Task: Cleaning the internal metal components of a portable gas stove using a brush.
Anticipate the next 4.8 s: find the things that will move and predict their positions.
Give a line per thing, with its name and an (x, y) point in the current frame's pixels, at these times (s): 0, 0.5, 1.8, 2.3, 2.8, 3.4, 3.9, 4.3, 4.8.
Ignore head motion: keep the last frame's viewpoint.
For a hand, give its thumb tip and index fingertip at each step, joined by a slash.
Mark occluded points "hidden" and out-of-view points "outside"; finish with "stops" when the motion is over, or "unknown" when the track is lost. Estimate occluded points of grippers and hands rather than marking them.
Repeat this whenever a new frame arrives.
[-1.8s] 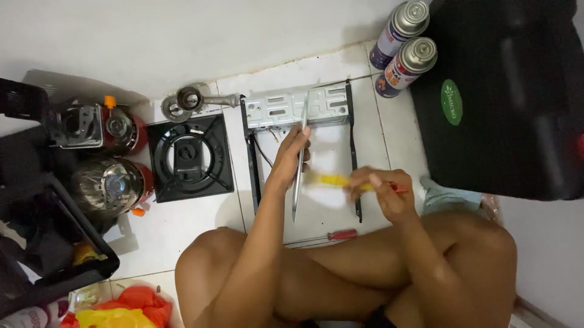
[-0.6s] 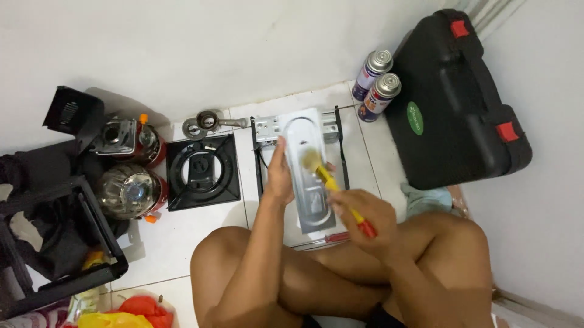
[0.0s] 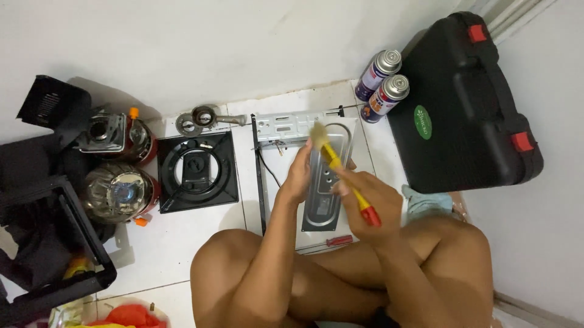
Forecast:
oblong silver metal plate: (327, 175) (333, 178) (324, 196) (322, 200) (333, 202) (335, 206) (332, 202) (331, 202) (341, 201)
yellow brush with red tip: (344, 176) (356, 197) (355, 208) (356, 218) (349, 248) (338, 254) (368, 227) (351, 249) (371, 232)
left hand: (310, 142)/(313, 134) (328, 137)/(342, 143) (300, 159)/(306, 160) (296, 161)/(301, 161) (311, 167)/(345, 174) (320, 167)/(350, 191) (325, 166)/(330, 170) (320, 158)/(344, 176) (324, 162)/(339, 172)
right hand: (342, 184)/(337, 169) (355, 209)/(349, 194) (350, 210)/(345, 206) (353, 228)/(347, 218) (346, 253)/(344, 248) (330, 265)/(327, 250) (371, 234)/(361, 220) (362, 263)/(356, 250) (348, 253)/(345, 252)

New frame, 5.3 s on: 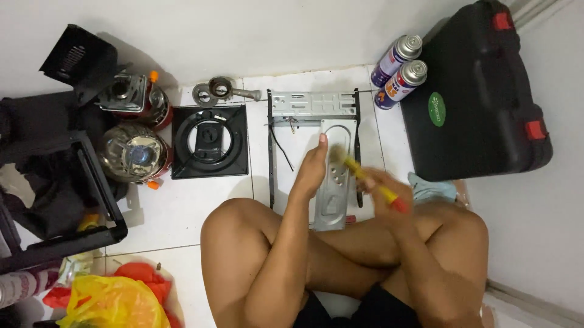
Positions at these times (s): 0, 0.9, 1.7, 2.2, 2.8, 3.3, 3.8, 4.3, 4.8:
oblong silver metal plate: (335, 174) (334, 180) (309, 167) (318, 169) (312, 177) (312, 172) (322, 168) (332, 179) (330, 171)
yellow brush with red tip: (368, 179) (376, 164) (332, 209) (358, 183) (359, 177) (359, 175) (367, 163) (361, 165) (373, 162)
left hand: (319, 137)/(327, 149) (331, 141)/(329, 153) (304, 132)/(299, 139) (315, 132)/(311, 137) (311, 133)/(331, 140) (315, 136)/(328, 146) (310, 132)/(302, 135) (328, 150)/(323, 143) (325, 144)/(323, 135)
right hand: (364, 178)/(361, 172) (382, 167)/(373, 154) (327, 204)/(322, 210) (358, 179)/(352, 183) (366, 176)/(354, 172) (367, 177)/(351, 165) (382, 173)/(363, 153) (365, 174)/(356, 151) (384, 166)/(368, 149)

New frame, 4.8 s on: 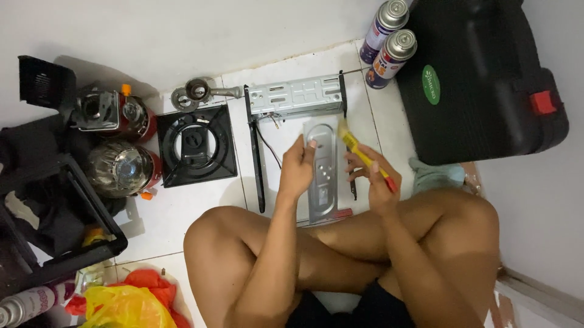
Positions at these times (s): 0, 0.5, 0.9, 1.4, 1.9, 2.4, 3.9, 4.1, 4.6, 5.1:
oblong silver metal plate: (322, 170) (323, 172) (325, 176) (321, 171) (300, 150) (273, 144) (293, 140) (284, 135) (283, 132) (296, 139)
yellow brush with red tip: (367, 159) (357, 162) (354, 171) (372, 155) (343, 174) (340, 174) (356, 158) (360, 159) (333, 177) (373, 163)
left hand: (313, 143)/(312, 132) (313, 147)/(322, 140) (317, 157)/(321, 140) (317, 150)/(322, 140) (282, 137)/(279, 126) (245, 144)/(233, 135) (266, 140)/(260, 127) (253, 146)/(244, 134) (252, 140)/(248, 130) (255, 140)/(258, 130)
right hand: (378, 163)/(360, 144) (366, 176)/(352, 151) (371, 176)/(345, 158) (396, 160)/(370, 144) (353, 170)/(337, 164) (349, 173)/(333, 170) (366, 159)/(349, 149) (366, 157)/(350, 151) (335, 176)/(321, 168) (367, 150)/(355, 146)

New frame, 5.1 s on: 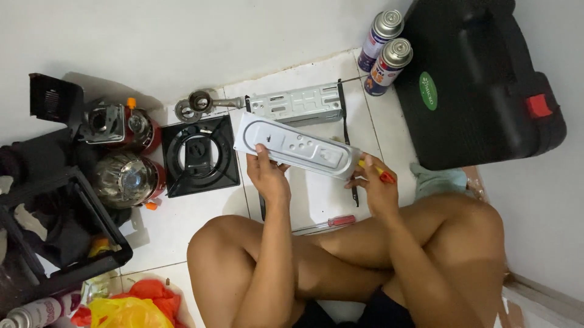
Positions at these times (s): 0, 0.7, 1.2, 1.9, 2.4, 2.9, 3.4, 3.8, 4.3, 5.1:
oblong silver metal plate: (297, 147) (292, 135) (257, 135) (286, 130) (347, 164) (338, 156) (260, 131) (269, 130) (307, 130) (314, 137)
yellow brush with red tip: (374, 169) (353, 186) (338, 184) (351, 178) (393, 147) (382, 152) (346, 191) (357, 179) (356, 174) (355, 174)
left hand: (258, 148)/(261, 139) (305, 163)/(313, 128) (276, 149)/(281, 130) (296, 144)/(298, 144) (343, 162)/(351, 187) (343, 154)/(343, 174) (253, 145)/(288, 136) (258, 144)/(297, 139) (300, 139)/(318, 156) (308, 142)/(317, 153)
right hand: (368, 157)/(357, 153) (338, 177)/(333, 180) (345, 189)/(329, 184) (362, 183)/(347, 170) (398, 158)/(397, 139) (384, 159)/(381, 143) (351, 188)/(337, 187) (360, 178)/(348, 174) (360, 171)/(349, 166) (355, 173)/(346, 168)

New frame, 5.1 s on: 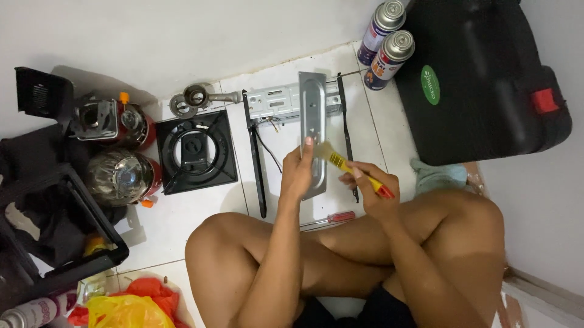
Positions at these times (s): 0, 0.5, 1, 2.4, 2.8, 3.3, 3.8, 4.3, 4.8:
oblong silver metal plate: (313, 134) (327, 139) (324, 139) (331, 163) (333, 161) (335, 156) (336, 153) (341, 160) (347, 171)
yellow brush with red tip: (356, 171) (366, 156) (370, 158) (361, 164) (376, 163) (349, 169) (366, 166) (389, 156) (374, 159)
left hand: (308, 139)/(316, 149) (318, 143)/(323, 154) (326, 158)/(318, 141) (329, 158)/(329, 153) (329, 149)/(330, 150) (329, 152)/(331, 141) (328, 156)/(332, 142) (334, 160)/(338, 145) (336, 169)/(345, 157)
right hand: (355, 170)/(346, 165) (369, 160)/(362, 146) (370, 157)/(364, 149) (359, 167)/(353, 159) (373, 168)/(365, 160) (347, 181)/(339, 177) (363, 169)/(357, 160) (393, 151)/(387, 152) (371, 160)/(371, 153)

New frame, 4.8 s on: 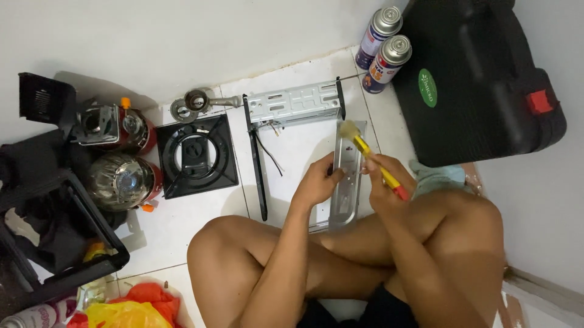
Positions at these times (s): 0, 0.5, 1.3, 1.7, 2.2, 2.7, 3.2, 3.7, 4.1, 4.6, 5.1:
oblong silver metal plate: (347, 173) (342, 171) (320, 154) (329, 161) (335, 166) (342, 171) (343, 176) (331, 167) (332, 170) (332, 172) (318, 153)
yellow brush with red tip: (374, 161) (376, 161) (352, 176) (359, 174) (360, 183) (366, 181) (385, 163) (356, 182) (360, 182) (354, 168) (357, 179)
left hand: (337, 171)/(346, 160) (333, 171)/(339, 155) (310, 148)/(317, 142) (316, 150)/(321, 148) (321, 149)/(322, 147) (320, 142)/(325, 152) (331, 148)/(333, 153) (317, 141)/(316, 147) (321, 144)/(319, 148) (318, 156)/(321, 157) (302, 145)/(307, 142)
right hand: (370, 162)/(371, 155) (376, 156)/(371, 153) (351, 179)/(346, 182) (353, 172)/(351, 171) (350, 181)/(350, 186) (357, 171)/(355, 165) (381, 157)/(382, 149) (343, 178)/(340, 176) (351, 179)/(348, 176) (350, 169)/(346, 163) (349, 169)/(347, 178)

